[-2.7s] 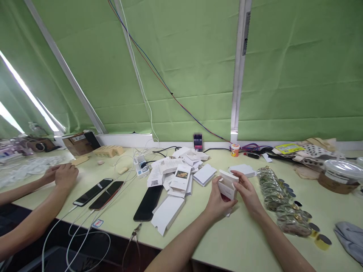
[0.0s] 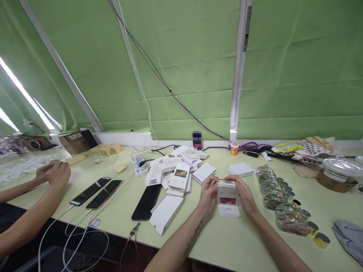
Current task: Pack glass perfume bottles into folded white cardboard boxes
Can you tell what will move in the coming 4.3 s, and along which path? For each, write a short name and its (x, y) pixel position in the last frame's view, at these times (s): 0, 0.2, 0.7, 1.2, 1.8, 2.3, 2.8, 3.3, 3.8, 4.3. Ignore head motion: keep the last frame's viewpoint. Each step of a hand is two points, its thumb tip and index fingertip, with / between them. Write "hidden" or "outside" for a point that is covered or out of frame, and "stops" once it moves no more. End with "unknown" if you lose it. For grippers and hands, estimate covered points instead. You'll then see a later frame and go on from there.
white perfume box with pink picture: (227, 197) (228, 197) (228, 198) (228, 198) (227, 197) (227, 197) (228, 197) (227, 198) (229, 198) (224, 185)
left hand: (220, 186)/(217, 183) (220, 186)/(218, 184) (219, 185)/(218, 183) (220, 186)/(218, 183) (219, 187)/(218, 183) (219, 183)/(218, 184) (221, 185)/(219, 184) (222, 184)/(219, 183) (231, 193)/(222, 181) (219, 182)/(208, 173)
right hand: (234, 181)/(226, 180) (234, 181)/(227, 181) (228, 182)/(223, 181) (230, 182)/(224, 182) (230, 181)/(224, 181) (229, 182)/(224, 182) (233, 181)/(226, 178) (231, 182)/(227, 177) (234, 181)/(230, 177) (239, 176)/(234, 174)

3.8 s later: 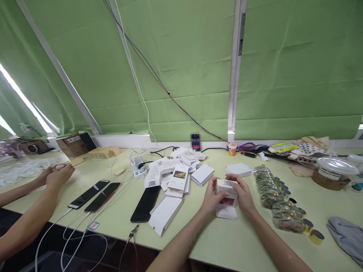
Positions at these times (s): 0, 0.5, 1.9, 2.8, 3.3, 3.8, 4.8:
white perfume box with pink picture: (227, 198) (222, 186) (222, 179) (234, 188) (232, 188) (225, 183) (224, 180)
left hand: (229, 193)/(220, 181) (217, 182)/(206, 174) (218, 184)/(207, 168) (220, 196)/(225, 183) (224, 194)/(221, 181) (227, 196)/(220, 183) (219, 189)/(215, 171)
right hand: (232, 182)/(228, 177) (237, 177)/(232, 175) (224, 190)/(226, 178) (245, 174)/(241, 183) (240, 177)/(238, 175) (245, 175)/(237, 174) (226, 183)/(230, 169)

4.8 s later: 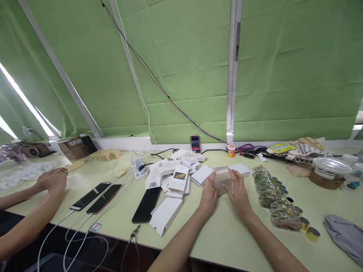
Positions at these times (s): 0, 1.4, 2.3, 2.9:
white perfume box with pink picture: (222, 180) (221, 182) (212, 178) (212, 178)
plain white cardboard insert: (240, 169) (240, 169) (236, 181) (242, 193)
left hand: (218, 189)/(214, 172) (217, 193)/(217, 183) (217, 194)/(214, 181) (226, 193)/(226, 199)
right hand: (225, 183)/(228, 169) (226, 186)/(225, 180) (226, 191)/(226, 181) (234, 208)/(229, 200)

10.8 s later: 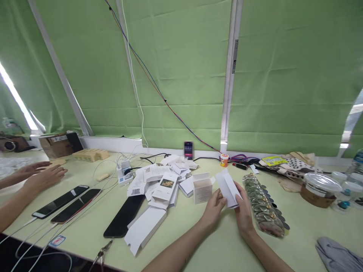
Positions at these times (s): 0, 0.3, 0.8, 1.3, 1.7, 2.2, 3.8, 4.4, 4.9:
white perfume box with pink picture: (202, 189) (202, 189) (202, 189) (202, 189) (202, 189) (202, 189) (228, 203) (228, 203) (223, 199)
plain white cardboard insert: (228, 188) (225, 191) (228, 189) (230, 190) (229, 191) (232, 195) hidden (232, 190) (223, 189)
left hand: (227, 198)/(225, 188) (225, 196)/(222, 187) (221, 192)/(225, 192) (224, 195)/(224, 186) (223, 195)/(224, 189) (225, 196)/(227, 192) (226, 208)/(224, 189) (226, 207)/(222, 186) (222, 199)/(221, 190)

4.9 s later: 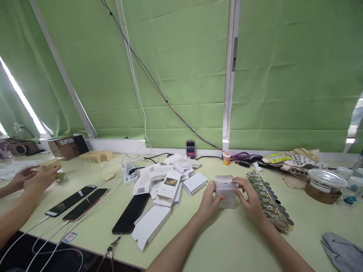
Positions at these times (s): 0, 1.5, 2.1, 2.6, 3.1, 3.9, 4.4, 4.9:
white perfume box with pink picture: (226, 196) (223, 195) (198, 194) (217, 192) stops
plain white cardboard insert: (226, 186) (223, 186) (220, 185) (217, 184) stops
pinkish glass perfume bottle: (279, 225) (279, 225) (279, 225) (276, 224) (274, 224) (260, 227) (269, 221) (263, 220)
gold bottle cap with dark top: hidden hidden hidden hidden hidden (287, 221) (287, 222) (279, 236)
left hand: (225, 196)/(224, 187) (220, 188)/(217, 181) (204, 179)/(204, 188) (210, 186)/(205, 176) (214, 197)/(204, 181) (258, 235)/(255, 219) (270, 233)/(262, 218) (266, 233)/(257, 218)
right hand: (235, 189)/(231, 183) (238, 187)/(235, 184) (232, 190)/(230, 185) (254, 214)/(250, 204) (281, 221)/(283, 215) (287, 235)/(283, 225) (285, 221)/(288, 221) (284, 243)/(281, 237)

